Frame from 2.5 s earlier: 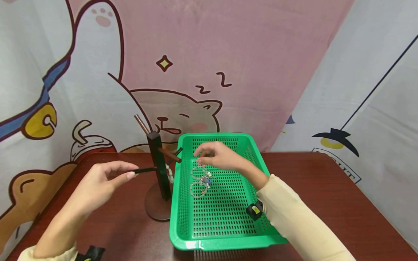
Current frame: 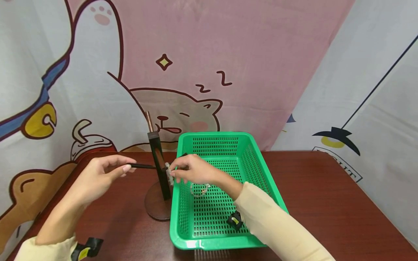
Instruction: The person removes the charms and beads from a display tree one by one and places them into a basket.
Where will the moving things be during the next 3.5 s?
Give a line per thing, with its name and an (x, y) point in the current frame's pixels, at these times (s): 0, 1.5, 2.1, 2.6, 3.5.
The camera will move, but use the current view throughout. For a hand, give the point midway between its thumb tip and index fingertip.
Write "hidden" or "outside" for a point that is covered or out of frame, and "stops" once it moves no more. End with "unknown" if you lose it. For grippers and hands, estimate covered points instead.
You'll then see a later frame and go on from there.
pale clear bead bracelet: (170, 174) (191, 147) (208, 148) (218, 156) (220, 178)
right hand: (174, 176) (196, 148) (213, 149) (222, 154) (229, 157)

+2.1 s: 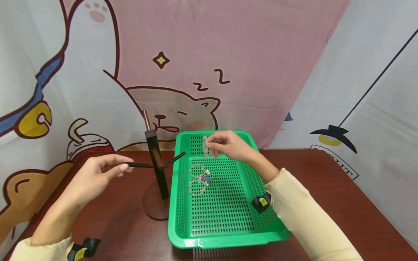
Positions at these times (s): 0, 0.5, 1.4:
pale clear bead bracelet: (206, 147) (216, 155) (218, 176)
right hand: (211, 147) (220, 153) (227, 155)

